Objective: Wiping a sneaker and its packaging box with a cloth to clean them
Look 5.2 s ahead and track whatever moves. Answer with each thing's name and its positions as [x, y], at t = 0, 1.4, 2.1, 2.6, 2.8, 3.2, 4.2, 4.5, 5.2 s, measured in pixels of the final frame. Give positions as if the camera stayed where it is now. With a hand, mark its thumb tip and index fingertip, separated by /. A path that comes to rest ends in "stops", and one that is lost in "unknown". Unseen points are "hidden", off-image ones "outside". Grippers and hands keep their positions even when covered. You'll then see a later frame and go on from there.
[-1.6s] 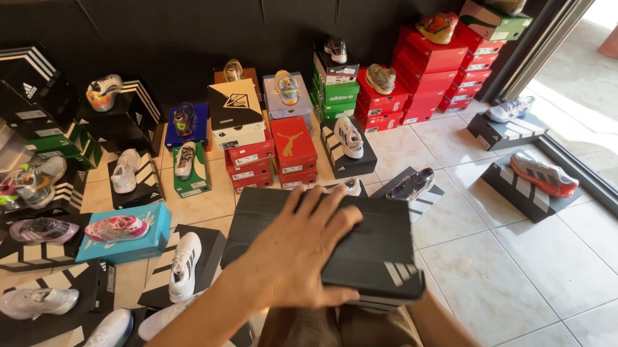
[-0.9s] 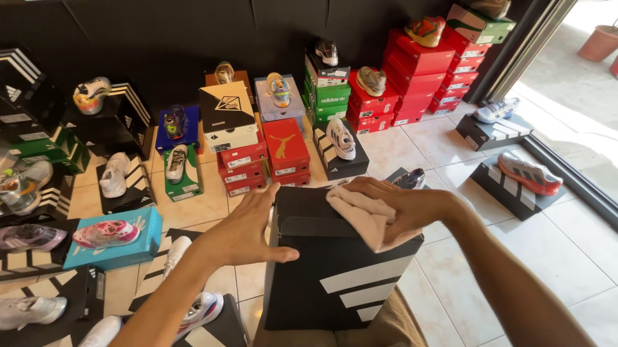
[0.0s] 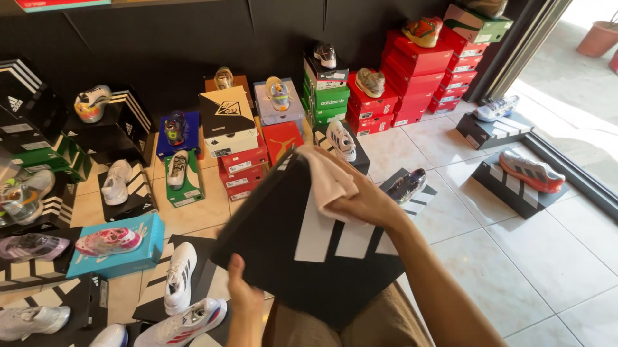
black Adidas shoebox: [309, 241] [317, 258] [337, 261] stops
pale pink cloth: [328, 183] [386, 248] [301, 239] [324, 227] [283, 241] [358, 212] [295, 234] [341, 212] [334, 216]
left hand: [242, 259]/[232, 239] [258, 263]/[265, 263] [280, 269]/[279, 259] [280, 268]/[275, 258] [283, 278]/[271, 260] [286, 272]/[275, 262] stops
right hand: [329, 212]/[317, 155] [387, 246]/[382, 247] [295, 251]/[289, 229] [301, 243]/[312, 215] [275, 264]/[267, 238] [342, 220]/[352, 200] [283, 251]/[283, 223] [325, 225]/[331, 203] [320, 234]/[320, 210]

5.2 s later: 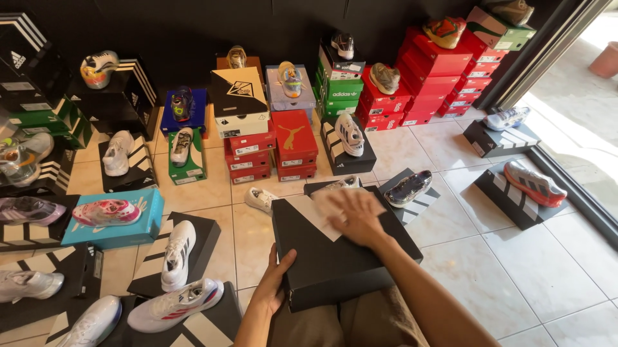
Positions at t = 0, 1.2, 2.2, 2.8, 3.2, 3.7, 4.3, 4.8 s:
black Adidas shoebox: [343, 248] [370, 264] [363, 239] [387, 186] [384, 189] [381, 198] [363, 197] [347, 220]
pale pink cloth: [346, 204] [414, 207] [427, 237] hidden hidden hidden [428, 207] [405, 244]
left hand: [292, 253]/[280, 244] [315, 268]/[321, 190] [330, 221]/[327, 195] [354, 181]/[344, 141] [352, 190]/[343, 148] [343, 190]/[339, 157] [338, 199]/[285, 163] [316, 256]/[286, 237]
right hand: [330, 221]/[331, 197] [411, 242]/[386, 175] [423, 217]/[407, 224] [443, 157]/[429, 165] [440, 159]/[429, 168] [435, 168]/[425, 177] [430, 178]/[410, 184] [427, 221]/[418, 220]

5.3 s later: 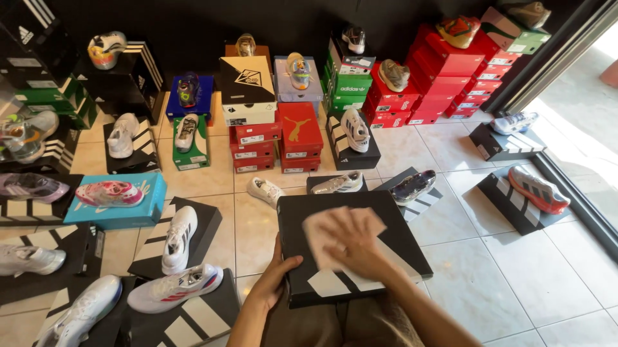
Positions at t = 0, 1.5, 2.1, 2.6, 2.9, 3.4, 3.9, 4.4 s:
pale pink cloth: [338, 234] [370, 252] [305, 209] [369, 204] [310, 227] [345, 211] [360, 240] [312, 213]
left hand: [298, 260]/[285, 232] [292, 249]/[288, 229] [291, 253]/[286, 231] [292, 252]/[287, 231] [289, 255]/[282, 235] [288, 251]/[279, 243] stops
right hand: [326, 249]/[320, 225] [367, 278]/[352, 243] [288, 231]/[287, 203] [341, 206]/[355, 189] [300, 245]/[293, 222] [323, 218]/[329, 199] [359, 263]/[345, 234] [297, 224]/[299, 200]

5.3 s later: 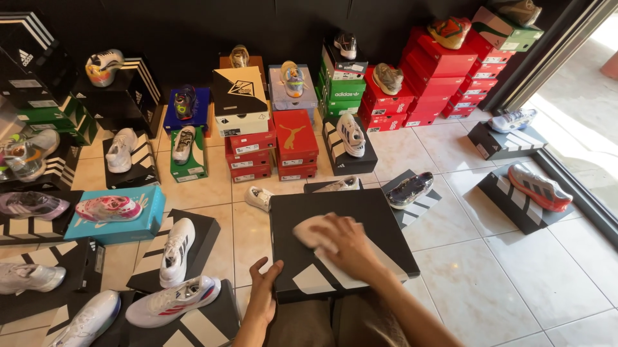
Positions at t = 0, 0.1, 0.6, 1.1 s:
black Adidas shoebox: [341, 244] [334, 240] [328, 171] [325, 129]
pale pink cloth: [315, 232] [349, 212] [399, 220] [394, 181]
left hand: [277, 266]/[268, 259] [272, 263]/[264, 259] [251, 197]/[248, 199] [250, 157]/[255, 144]
right hand: [320, 247]/[314, 227] [352, 226]/[352, 206] [423, 175]/[395, 182] [403, 140]/[385, 140]

